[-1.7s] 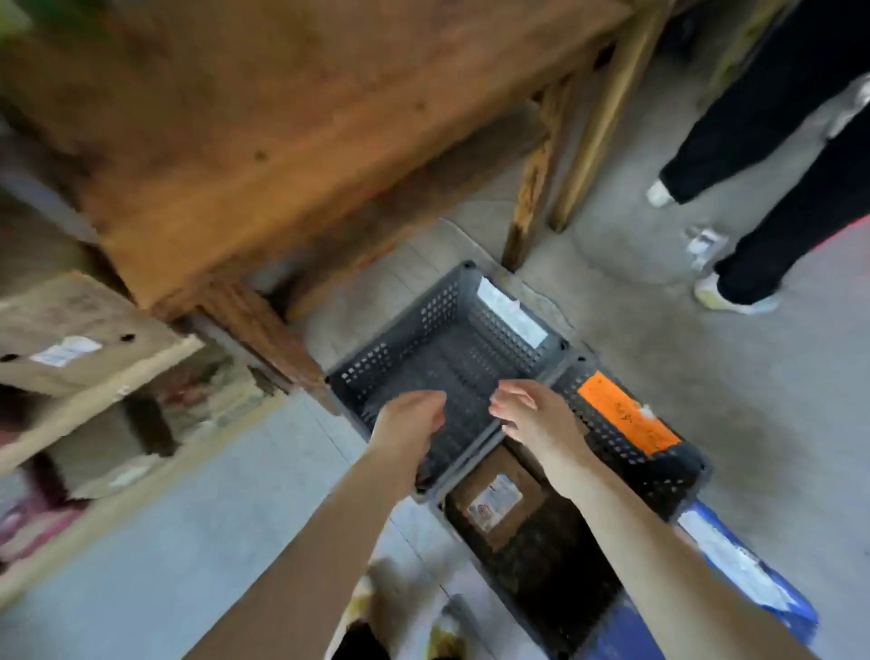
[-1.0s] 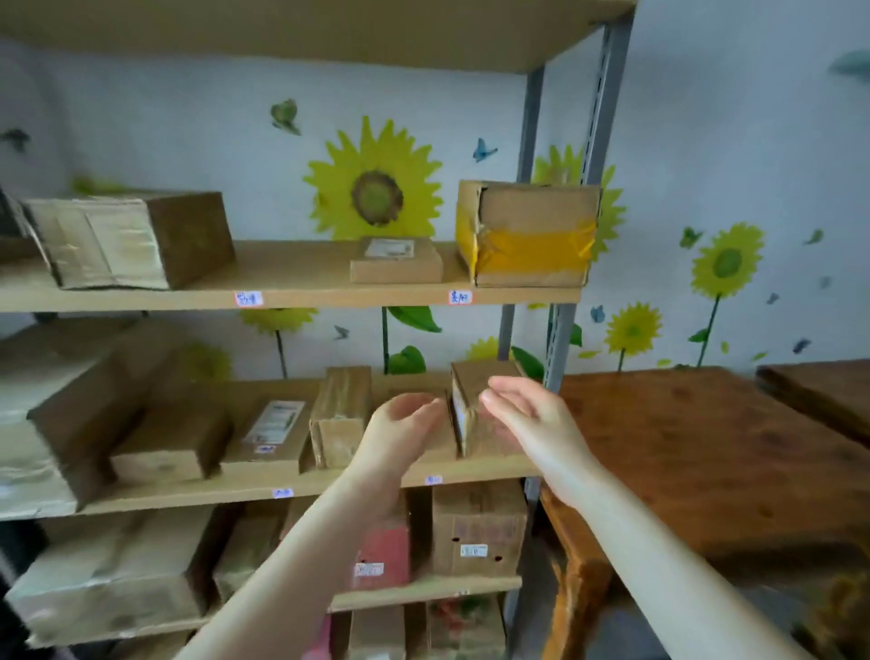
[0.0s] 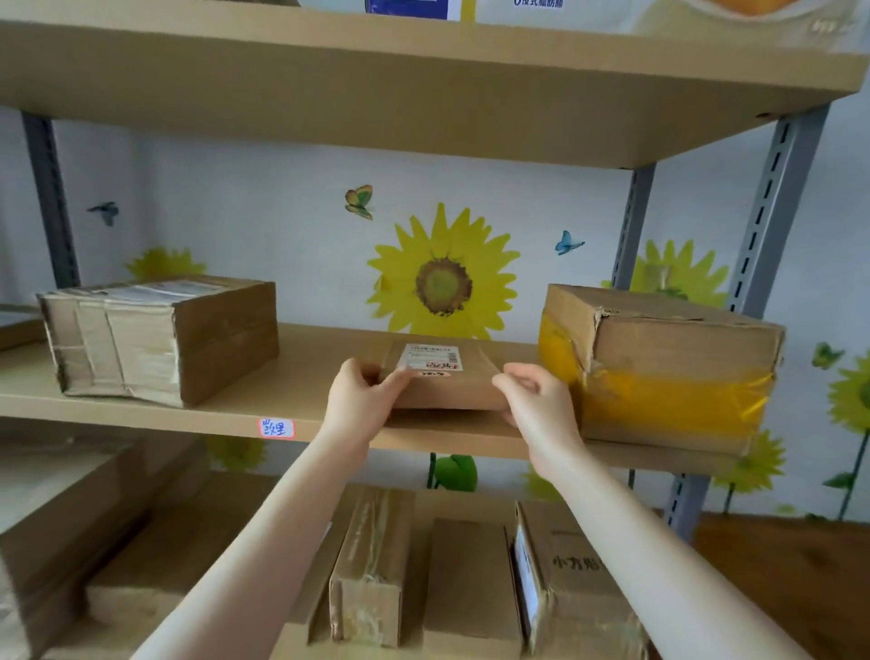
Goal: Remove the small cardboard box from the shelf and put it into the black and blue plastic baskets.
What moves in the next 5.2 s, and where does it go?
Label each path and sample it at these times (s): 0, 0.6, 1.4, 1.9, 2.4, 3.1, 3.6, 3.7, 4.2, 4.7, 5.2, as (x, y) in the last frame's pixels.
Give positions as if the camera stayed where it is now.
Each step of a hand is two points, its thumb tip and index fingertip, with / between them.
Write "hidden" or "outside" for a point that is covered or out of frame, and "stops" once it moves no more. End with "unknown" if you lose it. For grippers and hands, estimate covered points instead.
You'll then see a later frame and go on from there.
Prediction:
flat cardboard box with black-lettered sticker: (443, 374) (389, 489) hidden hidden outside hidden hidden hidden hidden hidden hidden
cardboard box with yellow tape: (658, 367) (658, 367) (658, 367) (658, 367) (658, 367) (658, 367) (658, 367) (658, 367) (658, 367) (655, 369) (581, 288)
left hand: (406, 363)/(387, 371) (300, 540)/(271, 541) unknown
right hand: (493, 375)/(493, 363) (475, 562)/(489, 543) unknown

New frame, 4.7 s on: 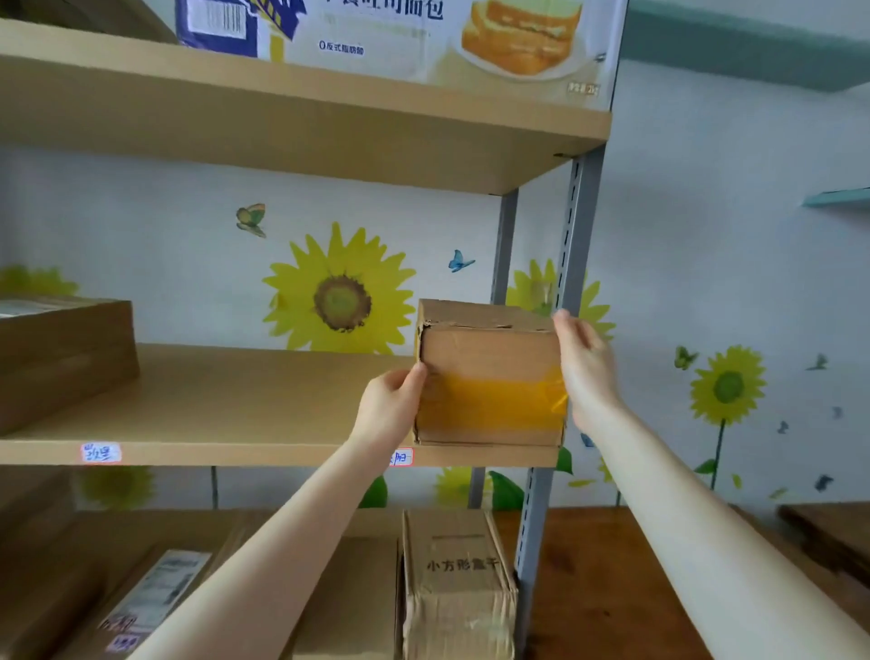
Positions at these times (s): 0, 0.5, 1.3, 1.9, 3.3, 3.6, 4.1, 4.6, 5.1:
cardboard box with yellow tape: (489, 374) (420, 303) (440, 331) (496, 372) (506, 370) stops
cardboard box with printed Chinese characters: (457, 582) (457, 582) (457, 582) (457, 582) (411, 556) (416, 561) (479, 579) (490, 586) (490, 586)
left hand: (419, 359)/(432, 376) (327, 295)/(362, 300) (344, 307)/(349, 310) (455, 359)/(437, 335) (370, 566)/(379, 573) (385, 578)/(390, 570) (463, 563)/(444, 568) (355, 616)/(355, 609) (315, 621)/(309, 646)
right hand: (561, 308)/(552, 315) (512, 336)/(487, 328) (521, 336)/(507, 338) (562, 382)/(546, 404) (490, 601)/(481, 583) (462, 576)/(452, 588) (512, 623)/(503, 628) outside (383, 612)/(398, 606)

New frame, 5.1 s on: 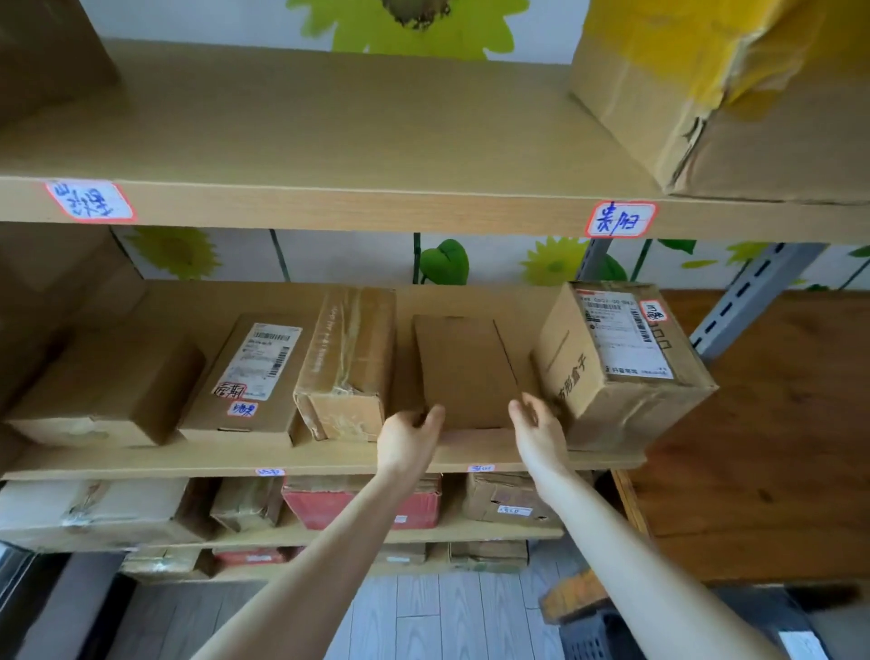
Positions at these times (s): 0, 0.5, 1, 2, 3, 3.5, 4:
flat plain cardboard box with white label: (466, 372) (484, 342) (474, 358) outside outside outside outside
left hand: (436, 402)/(432, 422) (505, 410)/(491, 403) (433, 398)/(436, 394) outside outside outside outside
right hand: (511, 398)/(520, 389) (498, 362)/(499, 365) (516, 367)/(528, 346) outside outside outside outside

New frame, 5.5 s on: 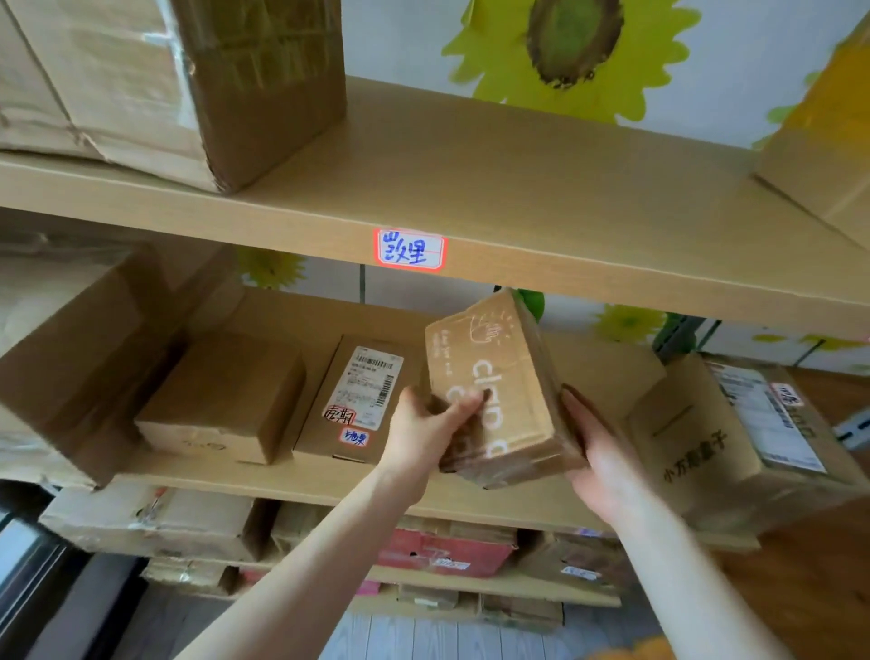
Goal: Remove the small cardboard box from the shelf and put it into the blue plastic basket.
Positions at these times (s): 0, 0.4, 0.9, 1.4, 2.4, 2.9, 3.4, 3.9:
narrow cardboard box wrapped in clear tape: (500, 389) (495, 390) (489, 428) outside hidden outside outside outside
left hand: (489, 390)/(457, 392) (440, 415)/(426, 387) (452, 442)/(447, 400) outside unknown
right hand: (558, 393)/(546, 384) (552, 407)/(517, 409) (529, 446)/(512, 440) outside unknown

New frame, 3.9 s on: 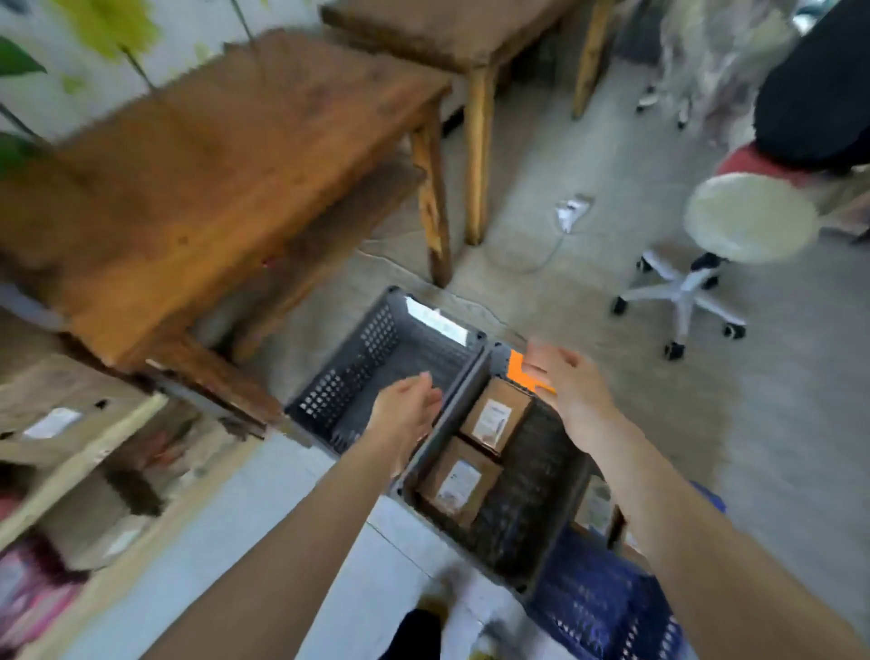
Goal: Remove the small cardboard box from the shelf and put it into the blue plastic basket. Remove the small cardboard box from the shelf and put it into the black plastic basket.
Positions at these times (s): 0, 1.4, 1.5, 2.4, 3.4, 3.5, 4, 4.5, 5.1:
flat cardboard box with blue-lettered sticker: hidden outside outside outside (494, 428) (495, 423) (495, 409) stops
left hand: (428, 376)/(439, 380) outside outside outside (457, 442)/(458, 446) (462, 440)/(462, 448) (471, 427)/(470, 431) (405, 364)/(410, 371) outside
right hand: (527, 345)/(528, 352) outside outside outside/(33, 541) (502, 464)/(510, 463) (503, 456)/(510, 455) (502, 439)/(507, 438) (441, 361)/(446, 362) outside

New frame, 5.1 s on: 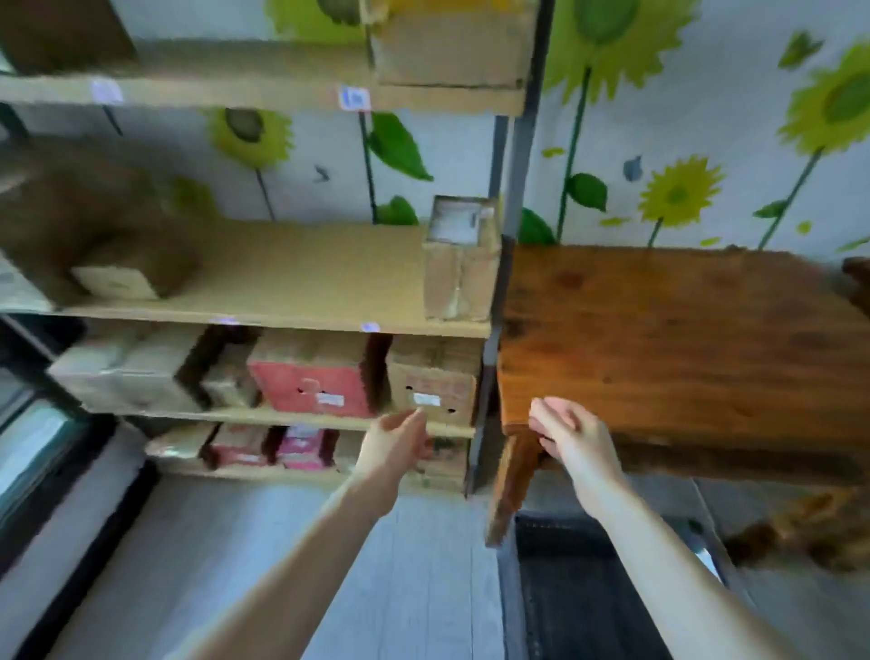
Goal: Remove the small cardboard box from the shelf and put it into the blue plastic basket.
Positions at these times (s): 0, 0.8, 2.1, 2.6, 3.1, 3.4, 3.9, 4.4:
small square cardboard box: (129, 263) (129, 263) (119, 243) (161, 275) (327, 423) (479, 614) outside outside
left hand: (423, 414)/(430, 422) outside/(13, 311) (61, 234)/(87, 238) (117, 262)/(122, 258) (284, 378)/(295, 373) (439, 536)/(459, 528) outside outside
right hand: (531, 400)/(532, 400) (110, 289)/(137, 287) (138, 243)/(130, 249) (154, 251)/(192, 276) (332, 443)/(364, 457) outside outside outside

